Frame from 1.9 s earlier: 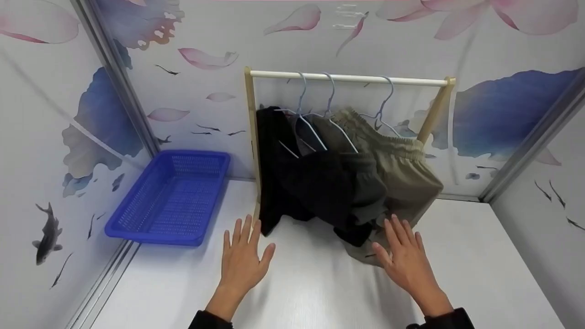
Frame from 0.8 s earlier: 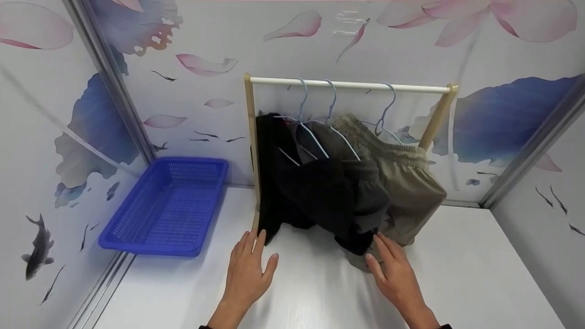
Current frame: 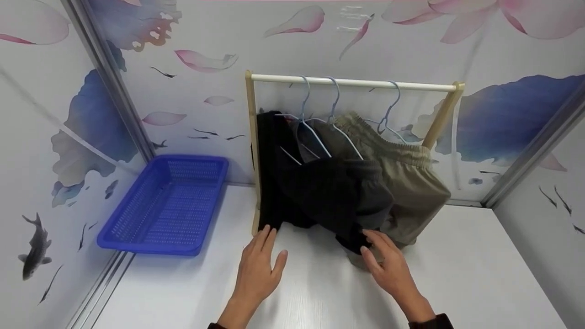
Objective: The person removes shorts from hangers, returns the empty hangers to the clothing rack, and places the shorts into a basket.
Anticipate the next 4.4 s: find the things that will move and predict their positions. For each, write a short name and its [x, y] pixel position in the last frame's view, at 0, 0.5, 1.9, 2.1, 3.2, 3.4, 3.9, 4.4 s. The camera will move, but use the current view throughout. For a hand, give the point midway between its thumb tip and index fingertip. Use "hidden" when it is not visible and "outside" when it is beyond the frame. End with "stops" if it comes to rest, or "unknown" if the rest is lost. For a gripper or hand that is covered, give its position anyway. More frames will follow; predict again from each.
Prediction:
left hand: [285, 239] [289, 233] [296, 213] [299, 214] [308, 212] stops
right hand: [366, 239] [362, 224] [345, 177] [342, 176] [343, 178] [348, 177] [355, 174] [361, 171]

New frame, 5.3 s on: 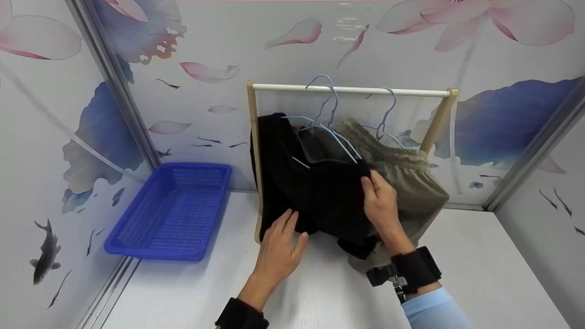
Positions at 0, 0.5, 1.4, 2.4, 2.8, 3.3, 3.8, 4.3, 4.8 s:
black shorts: [316, 190] [317, 198] [321, 216] [326, 231] [325, 238] [323, 248] [323, 254] stops
light blue wire hanger: [314, 140] [319, 151] [332, 177] [336, 203] [332, 221] [328, 242] [326, 251] [328, 252] [335, 250]
left hand: [306, 221] [302, 221] [306, 223] [304, 226] [298, 228] [293, 230] [288, 232] [290, 235] [298, 231]
right hand: [366, 180] [371, 195] [383, 215] [390, 240] [388, 253] [387, 268] [386, 274] [388, 270] [377, 253]

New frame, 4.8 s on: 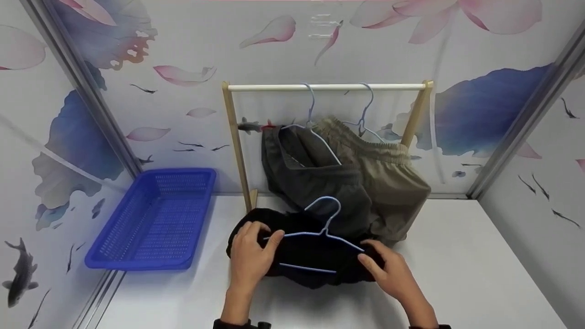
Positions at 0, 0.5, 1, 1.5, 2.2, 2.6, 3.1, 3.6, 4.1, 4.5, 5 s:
light blue wire hanger: [321, 249] [329, 248] [331, 235] [323, 250] [324, 251] [321, 251] stops
left hand: [283, 233] [291, 231] [287, 221] [276, 234] [268, 229] [260, 226] [260, 229] [252, 231] [252, 229] [247, 230] [244, 233]
right hand: [364, 249] [373, 250] [377, 239] [372, 252] [371, 258] [370, 256] [368, 255] [367, 256] [371, 258] [368, 258] [366, 258]

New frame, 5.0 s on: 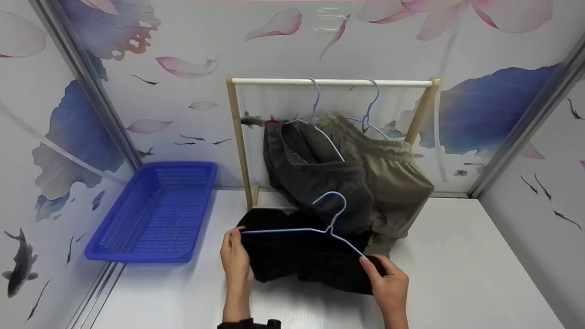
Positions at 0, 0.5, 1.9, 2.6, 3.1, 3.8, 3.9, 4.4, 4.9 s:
light blue wire hanger: [319, 249] [317, 249] [319, 234] [315, 231] [309, 236] [292, 248] stops
left hand: [245, 228] [241, 232] [256, 228] [264, 219] [281, 218] [300, 228] stops
right hand: [367, 255] [363, 255] [358, 252] [353, 251] [351, 252] [340, 257] [340, 257] [344, 255] [348, 253]

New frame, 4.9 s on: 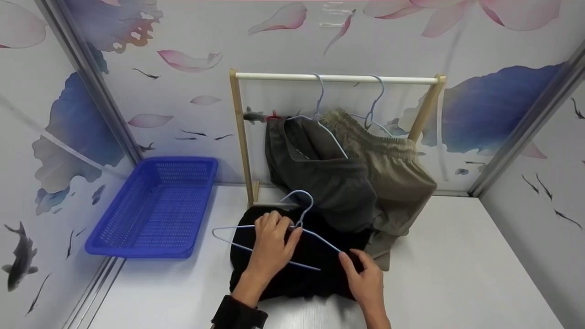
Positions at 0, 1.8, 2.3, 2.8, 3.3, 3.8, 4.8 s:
light blue wire hanger: [292, 242] [277, 241] [275, 240] stops
left hand: [301, 229] [285, 223] [282, 222] stops
right hand: [350, 250] [363, 246] [366, 250] [369, 255] [372, 253] [369, 250] [367, 253]

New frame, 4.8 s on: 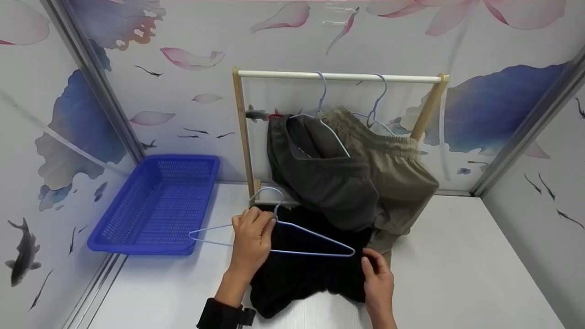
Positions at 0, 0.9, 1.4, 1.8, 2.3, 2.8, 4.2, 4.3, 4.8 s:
light blue wire hanger: [273, 237] [286, 240] [288, 239] [290, 239] [297, 223] [300, 214] [312, 177] [313, 175] [311, 158]
left hand: [281, 220] [294, 225] [298, 221] [299, 219] [293, 212] [286, 213] [281, 214] unknown
right hand: [368, 251] [358, 249] [347, 264] [348, 268] [355, 264] [355, 259] [364, 228] [363, 225] [360, 208]

